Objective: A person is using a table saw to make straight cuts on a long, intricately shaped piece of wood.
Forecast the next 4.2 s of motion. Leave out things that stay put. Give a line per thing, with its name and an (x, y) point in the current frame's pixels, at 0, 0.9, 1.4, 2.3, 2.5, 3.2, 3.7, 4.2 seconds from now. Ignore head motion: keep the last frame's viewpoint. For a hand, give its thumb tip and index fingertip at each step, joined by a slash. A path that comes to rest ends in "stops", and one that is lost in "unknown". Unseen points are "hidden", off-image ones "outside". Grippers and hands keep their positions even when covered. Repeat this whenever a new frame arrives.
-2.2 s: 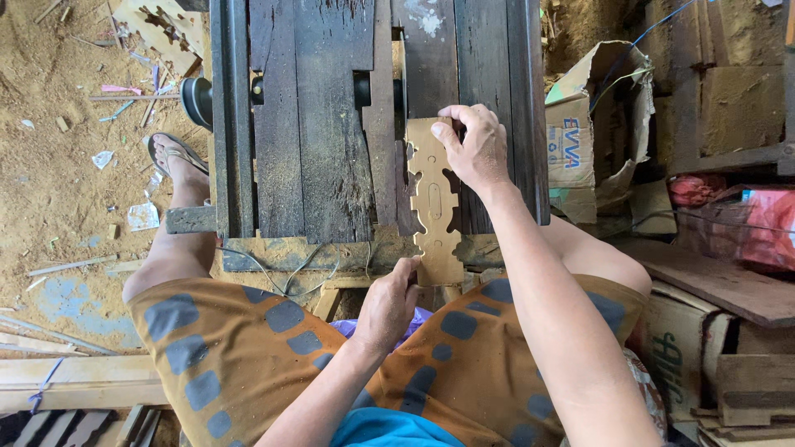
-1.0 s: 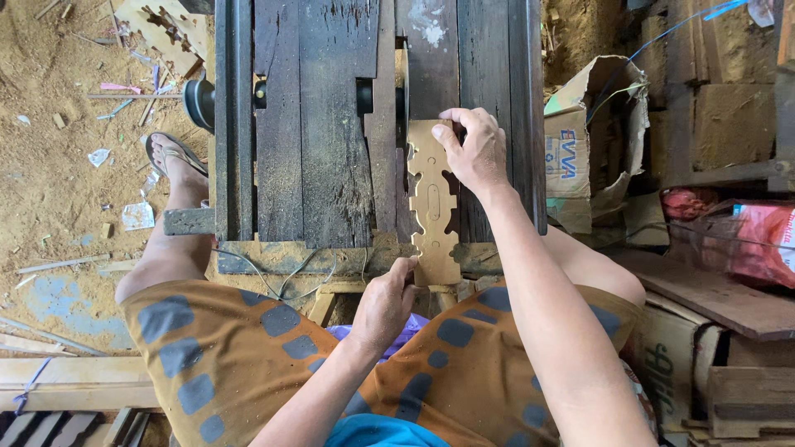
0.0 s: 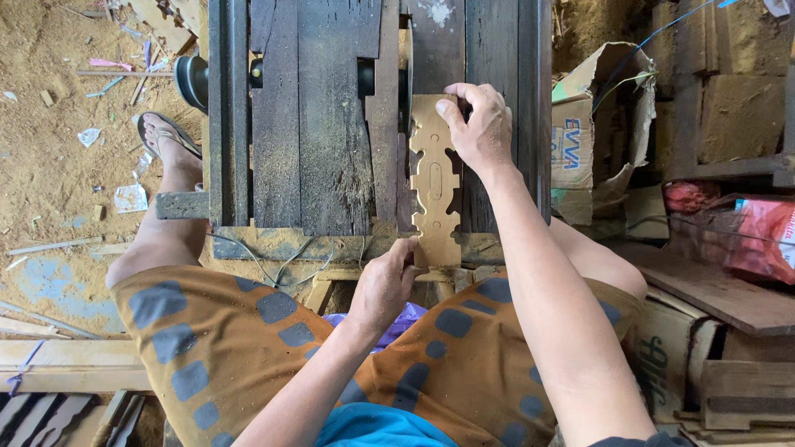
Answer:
carved wooden slat: (436, 181) (434, 174) (434, 172) (435, 170) (436, 169) (436, 165) (435, 158) (469, 190)
left hand: (415, 269)/(418, 243) (416, 264)/(416, 237) (415, 262)/(417, 233) (411, 259)/(416, 232) (412, 259)/(417, 233) (412, 255)/(418, 229) (413, 248)/(417, 221) (398, 272)/(414, 251)
right hand: (438, 103)/(447, 92) (447, 102)/(450, 80) (448, 101)/(450, 79) (446, 97)/(451, 74) (448, 96)/(452, 72) (448, 94)/(453, 69) (448, 86)/(452, 63) (534, 123)/(539, 111)

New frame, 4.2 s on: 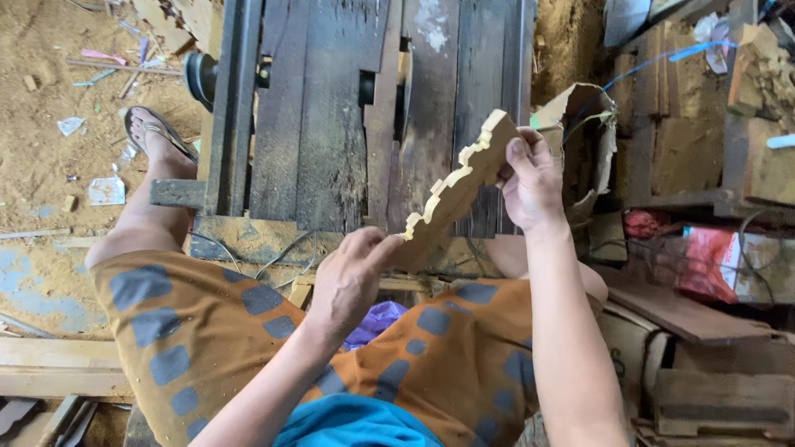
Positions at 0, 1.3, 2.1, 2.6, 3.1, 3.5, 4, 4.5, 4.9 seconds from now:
carved wooden slat: (455, 192) (453, 281) (435, 264) (430, 241) (435, 202) (436, 192) (432, 158) (428, 148) (426, 145)
left hand: (385, 266)/(402, 246) (401, 297)/(412, 262) (362, 327)/(351, 251) (365, 307)/(349, 244) (388, 277)/(394, 243) (405, 270)/(404, 240) (412, 241)/(405, 209) (417, 230)/(407, 203) (416, 226)/(407, 200)
right hand: (514, 138)/(517, 128) (539, 272)/(550, 253) (534, 244)/(537, 238) (512, 208)/(518, 203) (469, 149)/(478, 133) (454, 217)/(452, 190) (449, 168)/(445, 157) (447, 154)/(441, 144) (445, 152)/(439, 140)

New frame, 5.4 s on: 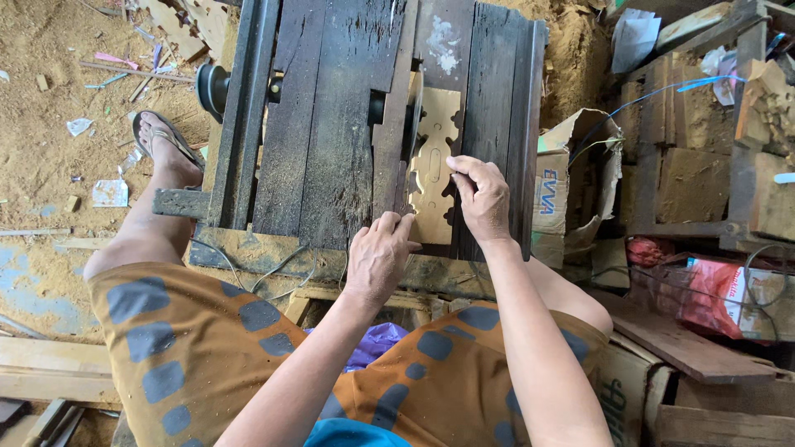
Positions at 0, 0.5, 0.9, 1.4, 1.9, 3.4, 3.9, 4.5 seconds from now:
carved wooden slat: (434, 165) (434, 165) (434, 164) (435, 164) (435, 164) (436, 159) (438, 154) (487, 206)
left hand: (420, 246)/(413, 220) (418, 243)/(412, 219) (419, 242)/(411, 217) (418, 240)/(411, 219) (418, 241)/(410, 219) (416, 238)/(411, 214) (418, 235)/(412, 210) (438, 338)/(423, 286)
right hand: (452, 173)/(447, 162) (453, 170)/(446, 161) (453, 170)/(447, 161) (453, 169)/(446, 159) (452, 170)/(446, 160) (451, 166)/(447, 156) (452, 161)/(448, 150) (495, 233)/(494, 231)

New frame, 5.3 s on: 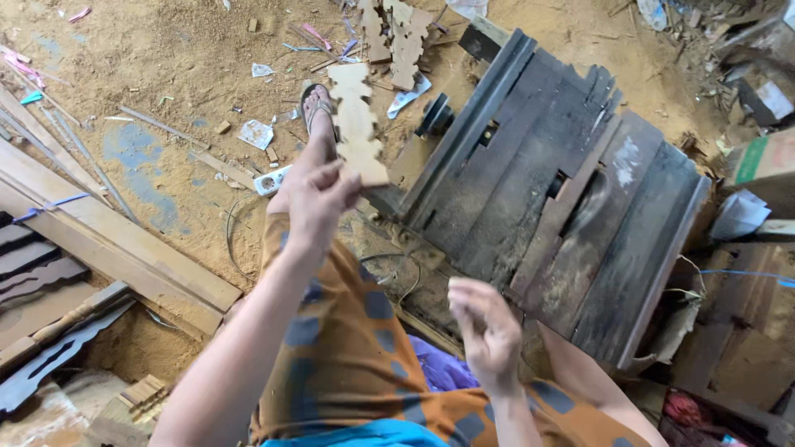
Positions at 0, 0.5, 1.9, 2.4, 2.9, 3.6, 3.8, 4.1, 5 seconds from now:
carved wooden slat: (356, 124) (368, 95) (389, 42) stops
carved wooden slat: hidden hidden outside outside outside (539, 375) (523, 362) (540, 383) (524, 384)
left hand: (360, 179)/(349, 150) (360, 89)/(363, 97) outside unknown
right hand: (456, 306)/(448, 296) (428, 342)/(416, 327) (437, 361)/(439, 352) (461, 359)/(457, 351) (463, 350)/(457, 341) (589, 393)/(600, 368) (614, 405)/(623, 384) (620, 407)/(623, 389) (612, 409)/(610, 379)

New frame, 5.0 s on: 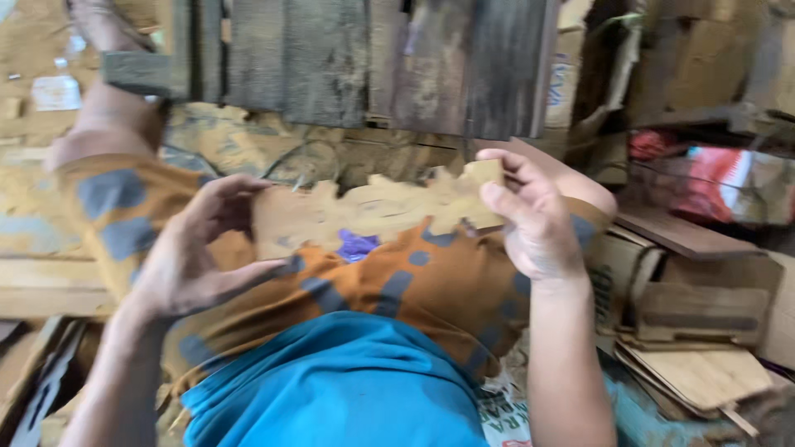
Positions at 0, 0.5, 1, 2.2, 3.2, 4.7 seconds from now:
carved wooden slat: (376, 214) (358, 228) (356, 249) (359, 252) (370, 264) (404, 213)
left hand: (282, 272)/(259, 184) (257, 257)/(242, 192) (250, 271)/(230, 218) (233, 430)/(287, 150) (342, 363)/(362, 179) (425, 195)/(429, 165)
right hand: (489, 188)/(486, 157) (458, 270)/(468, 184) (460, 275)/(481, 214) (394, 289)/(414, 223) (379, 310)/(400, 266) (467, 195)/(468, 161)

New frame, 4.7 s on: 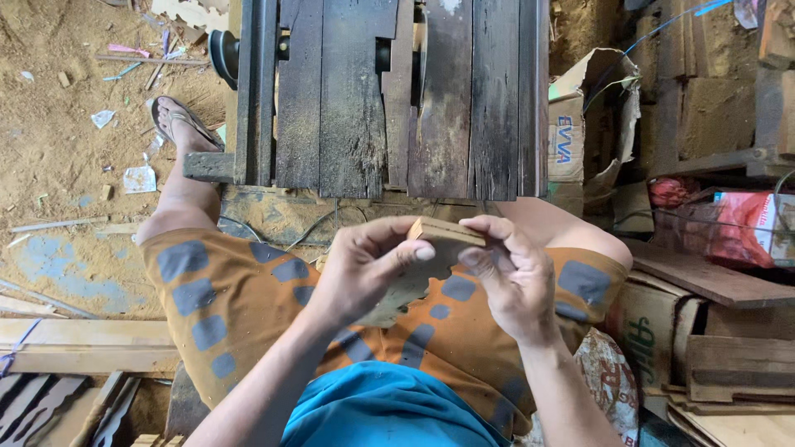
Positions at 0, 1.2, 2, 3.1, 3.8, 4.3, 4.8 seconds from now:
carved wooden slat: (416, 267) (432, 203) (438, 191) (441, 178) stops
left hand: (431, 251)/(434, 226) (410, 268)/(406, 251) (412, 273)/(414, 242) (418, 260)/(423, 231) stops
right hand: (468, 249)/(469, 221) (449, 134)/(454, 130) (445, 119)/(447, 119) (443, 106)/(448, 100) stops

